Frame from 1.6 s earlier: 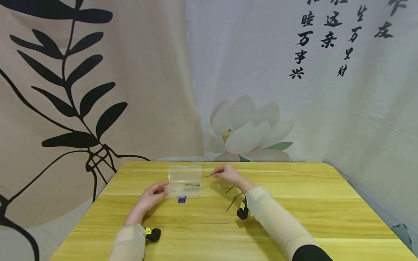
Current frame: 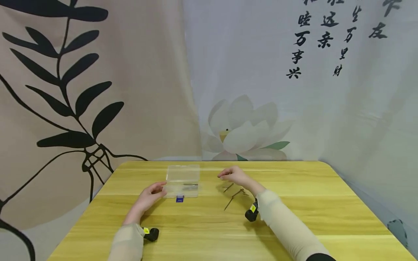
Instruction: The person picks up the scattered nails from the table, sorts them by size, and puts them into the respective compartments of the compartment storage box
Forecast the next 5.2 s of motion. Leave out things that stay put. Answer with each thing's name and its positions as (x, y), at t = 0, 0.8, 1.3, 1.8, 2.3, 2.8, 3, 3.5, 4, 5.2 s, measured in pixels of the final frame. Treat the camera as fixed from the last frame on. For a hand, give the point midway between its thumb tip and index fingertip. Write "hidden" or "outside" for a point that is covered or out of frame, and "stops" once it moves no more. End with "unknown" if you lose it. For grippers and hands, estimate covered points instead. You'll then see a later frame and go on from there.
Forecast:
long dark nail: (236, 194) (236, 194) (237, 194) (238, 196) (239, 187) (240, 178) (241, 176) (235, 178) (220, 170) (191, 182)
right hand: (215, 177) (239, 187) (238, 190) (239, 190) (240, 184) (242, 175) (243, 174) (237, 174) (222, 168) (192, 179)

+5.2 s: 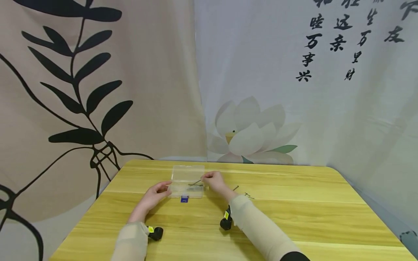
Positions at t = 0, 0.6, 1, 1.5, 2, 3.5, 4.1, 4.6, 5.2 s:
long dark nail: (235, 207) (235, 207) (235, 207) (235, 207) (235, 207) (235, 208) (237, 201) (243, 184) (245, 178)
right hand: (198, 179) (197, 179) (214, 175) (238, 184) (244, 186) (237, 203) (240, 196) (246, 182) (249, 177)

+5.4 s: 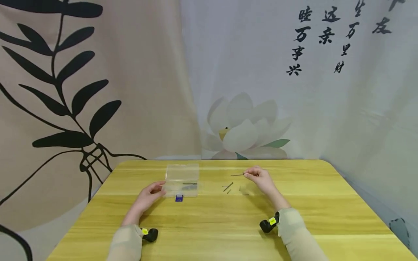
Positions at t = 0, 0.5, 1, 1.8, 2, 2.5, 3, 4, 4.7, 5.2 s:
long dark nail: (237, 175) (219, 172) (199, 173) (189, 183) (189, 183) hidden hidden hidden hidden hidden
right hand: (240, 174) (222, 170) (202, 170) (191, 178) (190, 179) (194, 175) (218, 172) (228, 181) stops

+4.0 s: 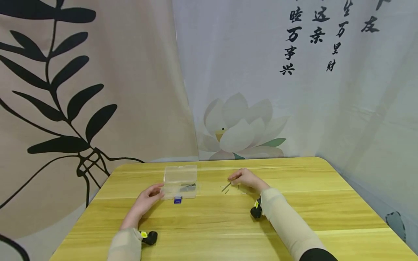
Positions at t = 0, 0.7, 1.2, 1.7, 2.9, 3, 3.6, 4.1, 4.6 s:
long dark nail: (226, 187) (226, 186) (227, 188) (226, 186) (226, 158) (225, 159) (214, 164) (206, 166) (202, 168)
right hand: (226, 181) (226, 182) (226, 182) (228, 182) (227, 156) (226, 156) (216, 160) (209, 162) (204, 165)

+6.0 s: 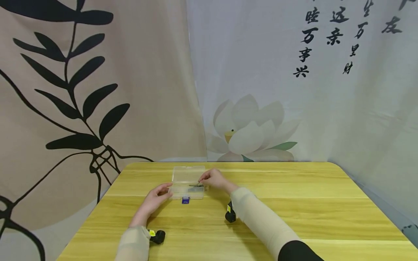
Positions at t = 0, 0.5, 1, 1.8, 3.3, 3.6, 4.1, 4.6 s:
short thin nail: (253, 197) (253, 197) (253, 197) (253, 197) (254, 193) (254, 191) (255, 182) (254, 180)
right hand: (196, 182) (208, 178) (240, 183) (252, 195) (252, 194) (253, 191) (253, 182) (252, 181)

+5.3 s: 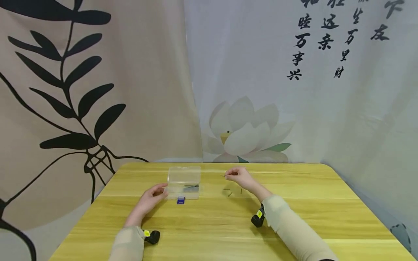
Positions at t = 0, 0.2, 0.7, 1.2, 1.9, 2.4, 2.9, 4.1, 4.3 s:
short thin nail: (223, 176) (216, 180) (202, 182) (195, 189) (195, 191) hidden hidden hidden hidden
right hand: (221, 177) (214, 179) (199, 183) (192, 188) (193, 188) (217, 176) (235, 183) (242, 185) (242, 185)

